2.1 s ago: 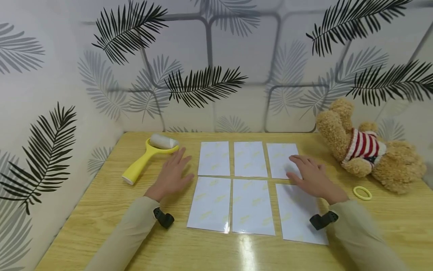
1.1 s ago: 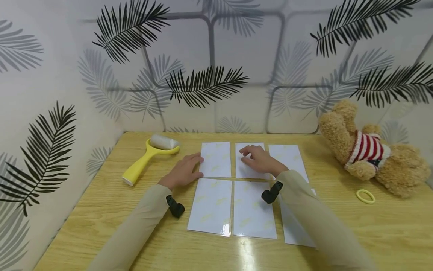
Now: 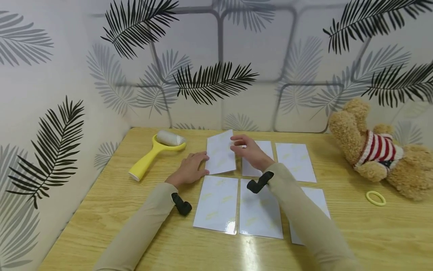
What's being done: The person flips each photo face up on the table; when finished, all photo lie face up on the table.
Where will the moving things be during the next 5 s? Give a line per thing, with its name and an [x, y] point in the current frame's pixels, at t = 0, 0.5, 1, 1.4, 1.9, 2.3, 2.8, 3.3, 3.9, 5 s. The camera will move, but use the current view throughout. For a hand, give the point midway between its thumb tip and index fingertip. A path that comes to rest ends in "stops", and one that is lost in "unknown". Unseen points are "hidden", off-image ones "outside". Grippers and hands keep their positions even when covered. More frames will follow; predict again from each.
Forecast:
photo of a potted plant: [221, 153] [222, 153] [221, 148] [215, 147] [214, 147] [217, 149] [221, 151] [223, 154] stops
left hand: [211, 162] [211, 161] [208, 146] [207, 141] [211, 135] [217, 138] [221, 153] [218, 161] [216, 161] [247, 162]
right hand: [231, 143] [227, 148] [228, 146] [222, 147] [217, 146] [223, 133] [228, 139] [232, 150] [232, 155] [275, 143]

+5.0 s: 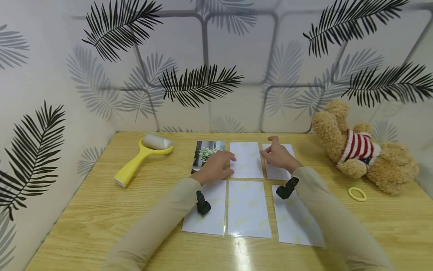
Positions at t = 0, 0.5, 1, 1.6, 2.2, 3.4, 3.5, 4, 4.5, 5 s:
photo of pink flowers: [246, 160] [246, 160] [246, 156] [247, 153] [245, 152] [243, 151] [244, 151] [253, 157] [252, 159] [246, 160]
left hand: [235, 164] [235, 168] [235, 167] [235, 159] [231, 147] [243, 145] [244, 147] [248, 162] [246, 166] [240, 166]
right hand: [262, 144] [258, 147] [254, 145] [250, 149] [249, 150] [246, 140] [247, 138] [260, 149] [259, 156] [253, 156]

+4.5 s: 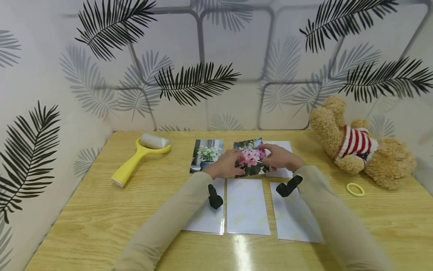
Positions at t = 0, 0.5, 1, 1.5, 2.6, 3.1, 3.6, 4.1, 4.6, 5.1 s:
left hand: [244, 164] [238, 164] [236, 164] [238, 161] [271, 165] [269, 167] [263, 153] [258, 145] [266, 144] [273, 149]
right hand: [257, 153] [251, 154] [250, 155] [264, 150] [284, 150] [284, 148] [283, 147] [279, 147] [270, 149] [276, 140]

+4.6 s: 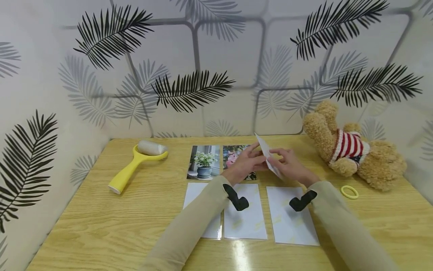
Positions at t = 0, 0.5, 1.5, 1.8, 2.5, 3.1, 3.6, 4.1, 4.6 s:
photo of orange maple leaves: [269, 157] [271, 156] [279, 163] [276, 163] [270, 162] stops
left hand: [261, 148] [269, 153] [268, 169] [267, 170] [264, 166] [243, 178] [207, 200] [192, 213] [191, 214]
right hand: [266, 153] [272, 145] [285, 160] [282, 162] [276, 161] [262, 172] [241, 183] [225, 187] [222, 182]

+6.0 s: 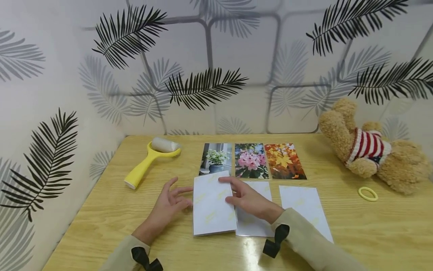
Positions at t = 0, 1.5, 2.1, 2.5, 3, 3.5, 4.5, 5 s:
photo of red flowers: [214, 203] [200, 205] [209, 211] [214, 216] [215, 215] [212, 207] stops
left hand: [189, 184] [201, 193] [211, 205] [212, 213] [209, 211] [207, 202] [238, 206] [243, 214]
right hand: [222, 185] [214, 185] [218, 181] [220, 199] [222, 201] [221, 196] [263, 185] [267, 184]

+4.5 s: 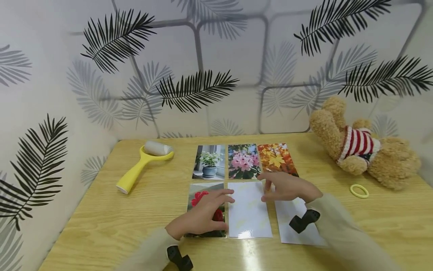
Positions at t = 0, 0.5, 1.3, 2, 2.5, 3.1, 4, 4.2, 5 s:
photo of feathery reeds: [248, 209] [249, 209] [249, 207] [248, 196] [246, 197] [240, 198] [250, 209] [254, 215] [250, 210]
left hand: [232, 207] [237, 215] [237, 215] [226, 181] [228, 183] [233, 180] [246, 213] [246, 219] [241, 214]
right hand: [256, 186] [260, 184] [251, 188] [252, 180] [250, 184] [244, 185] [251, 187] [255, 196] [253, 194]

